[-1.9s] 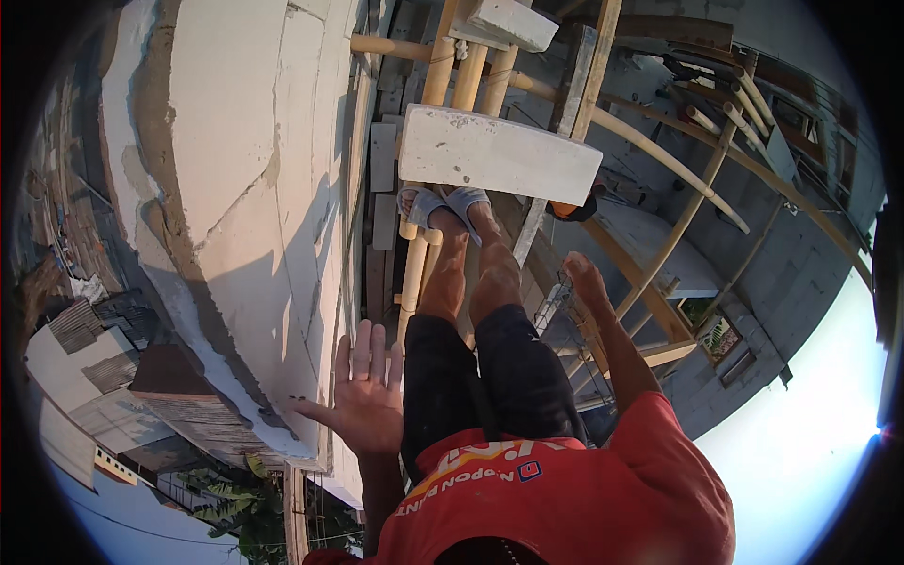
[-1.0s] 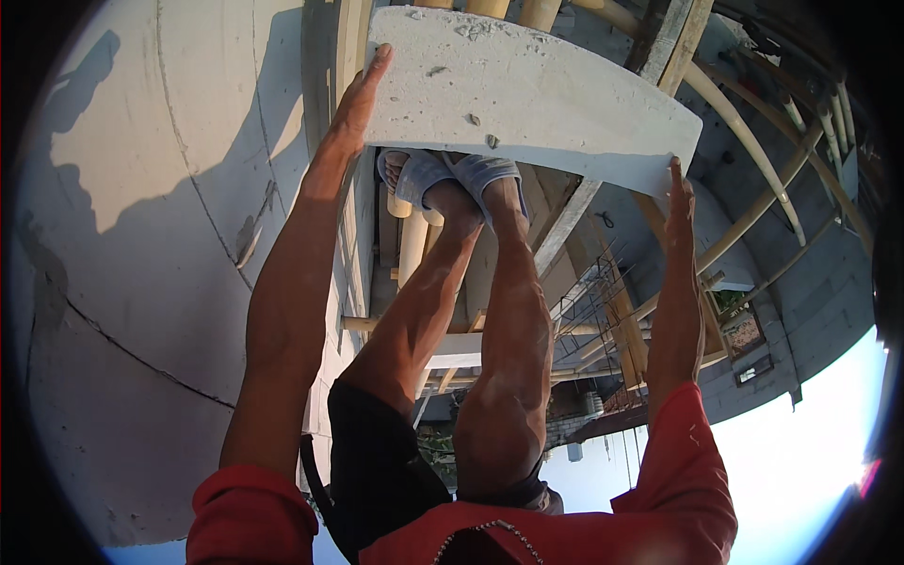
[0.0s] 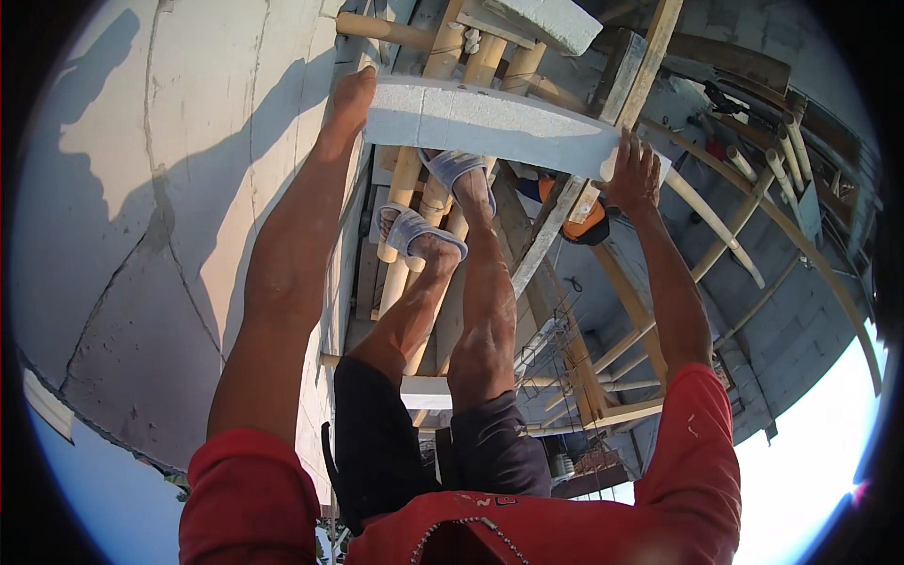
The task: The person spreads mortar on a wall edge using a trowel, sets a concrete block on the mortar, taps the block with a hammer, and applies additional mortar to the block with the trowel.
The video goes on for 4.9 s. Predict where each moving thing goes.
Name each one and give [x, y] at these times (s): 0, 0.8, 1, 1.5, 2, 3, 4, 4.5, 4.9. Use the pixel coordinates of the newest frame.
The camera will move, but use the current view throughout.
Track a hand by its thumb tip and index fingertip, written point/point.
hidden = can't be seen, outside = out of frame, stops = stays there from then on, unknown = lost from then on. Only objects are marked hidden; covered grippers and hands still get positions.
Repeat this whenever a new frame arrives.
white concrete block: [501, 127] [533, 151] [542, 215] outside hidden hidden [109, 482] [103, 498] [107, 505]
left hand: [375, 71]/[371, 76] [438, 153]/[471, 109] [419, 236]/[441, 179] outside unknown
right hand: [595, 181]/[623, 128] [612, 202]/[618, 145] [631, 252]/[635, 188] [760, 497]/[807, 485] unknown

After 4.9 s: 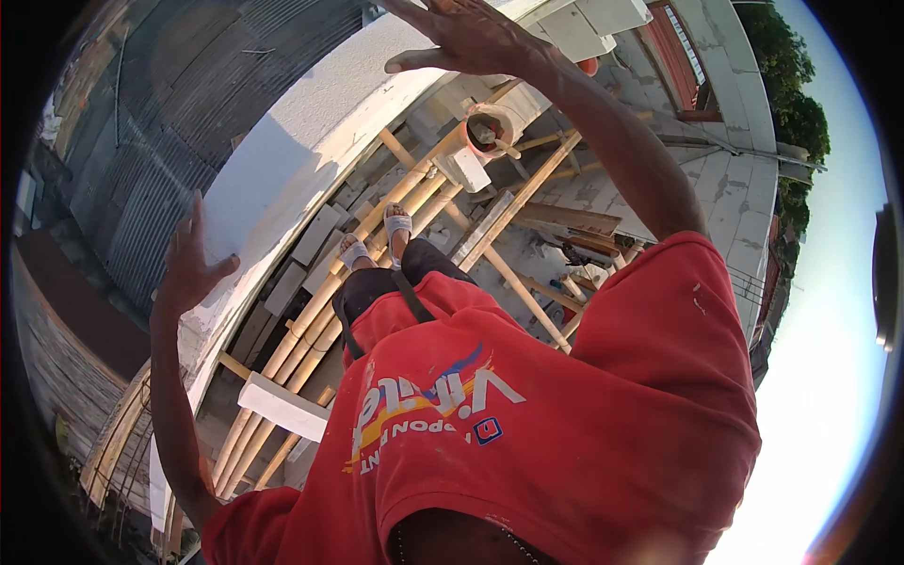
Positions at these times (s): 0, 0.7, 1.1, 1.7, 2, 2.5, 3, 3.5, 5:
white concrete block: [290, 155] [355, 81] stops
yellow-handled claw hammer: [558, 90] [558, 90] [558, 90] [558, 90] [558, 90] [558, 90] [558, 90] [557, 85] [646, 20]
left hand: [229, 264]/[196, 196] [321, 161]/[298, 87] [315, 150]/[292, 84] [311, 158]/[283, 94] [303, 164]/[272, 101] [307, 174]/[260, 108] [435, 104]/[395, 62] [481, 73]/[446, 49] [483, 164]/[457, 178]
right hand: [410, 65]/outside [521, 262]/[531, 250] [516, 294]/[519, 290] [547, 210]/[548, 206] [571, 207]/[572, 204] [583, 207]/[582, 215] [574, 133]/[573, 137] [552, 104]/[555, 106] [656, 35]/[652, 32]

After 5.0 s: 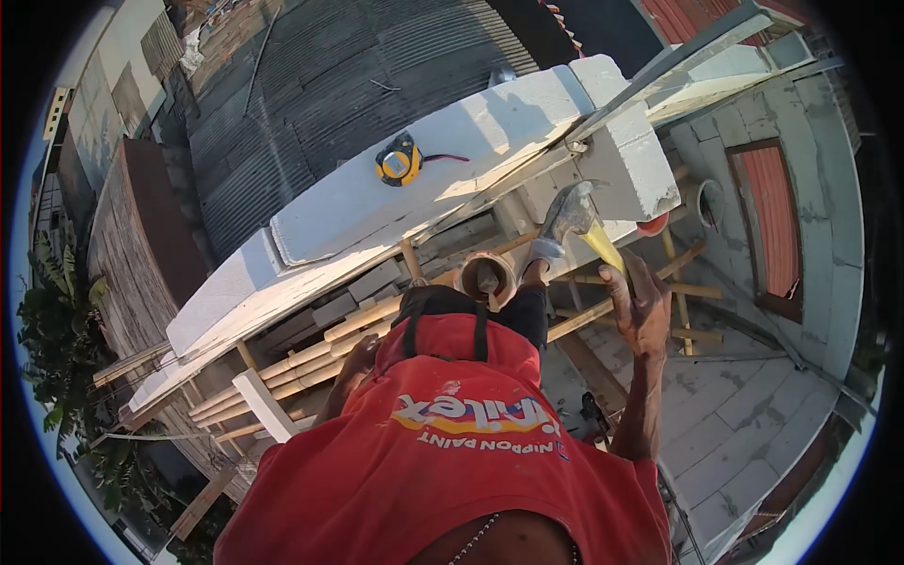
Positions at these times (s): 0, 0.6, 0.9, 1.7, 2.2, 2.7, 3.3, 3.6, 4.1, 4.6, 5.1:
white concrete block: [226, 294] [226, 294] [226, 294] [226, 294] [226, 294] [231, 298] [248, 285] [245, 286] [249, 283] [259, 287] [262, 285]
yellow-handled claw hammer: [597, 240] [345, 175] [346, 174] [360, 166] [358, 173] stops
yellow and black tape measure: [398, 162] [398, 162] [398, 162] [426, 151] [533, 97] [514, 105] stops
left hand: [385, 344]/[377, 340] [293, 365]/[297, 366] [310, 361]/[310, 358] [340, 192]/[337, 170] [294, 218]/[279, 188] [187, 337]/[163, 326] [205, 349]/[185, 303] [199, 349]/[187, 306] [203, 342]/[188, 308] [201, 333]/[186, 302] [201, 333]/[187, 304]
right hand: [604, 274]/[618, 257] [352, 180]/[373, 146] [356, 171]/[375, 145] [434, 166]/[423, 122] [519, 112]/[529, 71] [286, 286]/[234, 257] [295, 269]/[247, 237] [293, 269]/[245, 238] [296, 270]/[249, 238] [287, 266]/[251, 228] [289, 266]/[252, 228]

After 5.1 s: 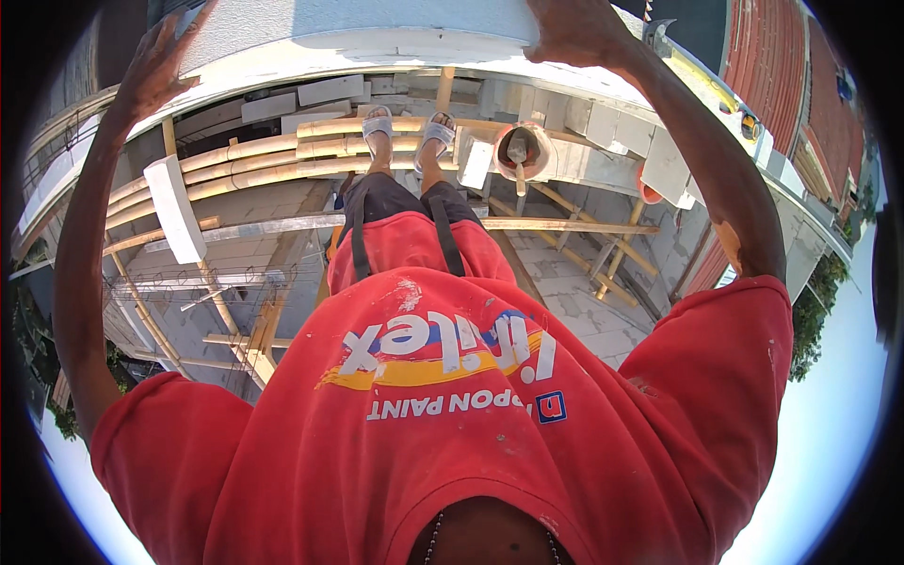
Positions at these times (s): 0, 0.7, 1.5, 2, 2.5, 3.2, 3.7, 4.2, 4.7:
white concrete block: [360, 25] [371, 15] outside stops
yellow-handled claw hammer: [689, 66] [689, 66] [677, 54] outside outside hidden hidden hidden hidden
left hand: [184, 74]/[207, 6] [189, 69]/[213, 4] [258, 15]/outside [257, 26]/outside outside [246, 59]/[291, 28] [253, 53]/[284, 25] [251, 54]/[284, 28] [198, 97]/[260, 68]
right hand: [535, 41]/outside [532, 42]/outside [694, 70]/[699, 58] outside outside unknown

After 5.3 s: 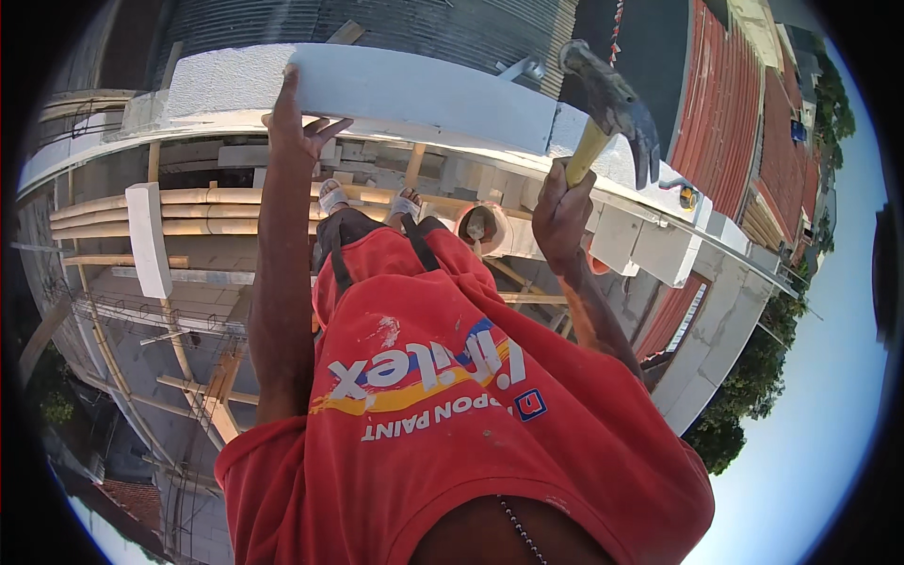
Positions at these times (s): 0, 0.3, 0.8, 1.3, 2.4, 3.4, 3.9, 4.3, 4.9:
yellow-handled claw hammer: [590, 144] [548, 151] [498, 131] [467, 130] [448, 125] [460, 152] [514, 99] [483, 126] outside
left hand: [294, 68]/[302, 87] [293, 65]/[300, 85] [328, 47]/[313, 33] [352, 49]/[304, 62] [335, 22]/[298, 35] [354, 26]/[322, 47] [346, 85]/[287, 56] [358, 82]/[295, 52] [363, 67]/[303, 44]
right hand: [559, 164]/[568, 162] [521, 183]/[532, 180] [498, 179]/[506, 187] [460, 183]/[474, 192] [431, 172]/[444, 184] [440, 195]/[453, 202] [489, 152]/[495, 175] [478, 164]/[495, 176] outside

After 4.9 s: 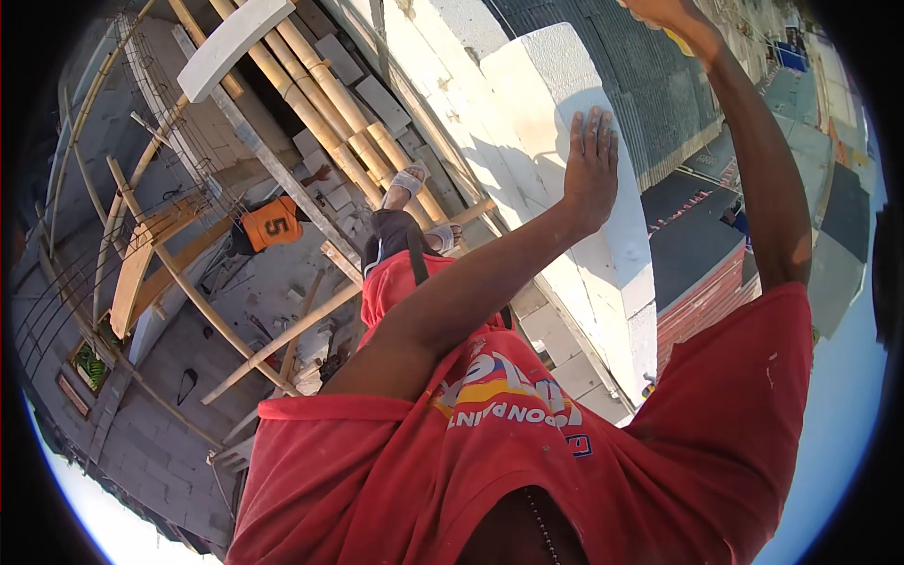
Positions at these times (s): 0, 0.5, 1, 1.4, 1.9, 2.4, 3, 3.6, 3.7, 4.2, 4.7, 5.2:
yellow-handled claw hammer: [675, 37] [750, 176] [775, 328] [730, 423] [620, 304] [616, 294] [617, 289] [618, 289] [633, 298] [609, 285] [624, 290] [630, 135]
left hand: [616, 186]/[615, 133] [615, 187]/[615, 131] [599, 183]/[615, 133] [612, 209]/[617, 150] [616, 207]/[619, 140] [626, 196]/[622, 134] [641, 173]/[614, 132] [639, 167]/[615, 131] [639, 167]/[614, 133] [639, 170]/[611, 141] [638, 184]/[609, 171] [632, 194]/[626, 192]
right hand: [656, 7]/outside [639, 30]/[649, 27] [782, 320]/[766, 323] [700, 423]/[687, 412] [595, 325]/[590, 332] [591, 309]/[575, 314] [587, 304]/[575, 312] [588, 308]/[579, 313] [600, 317]/[592, 321] [585, 300]/[578, 307] [604, 317]/[590, 320] [661, 182]/[663, 181]

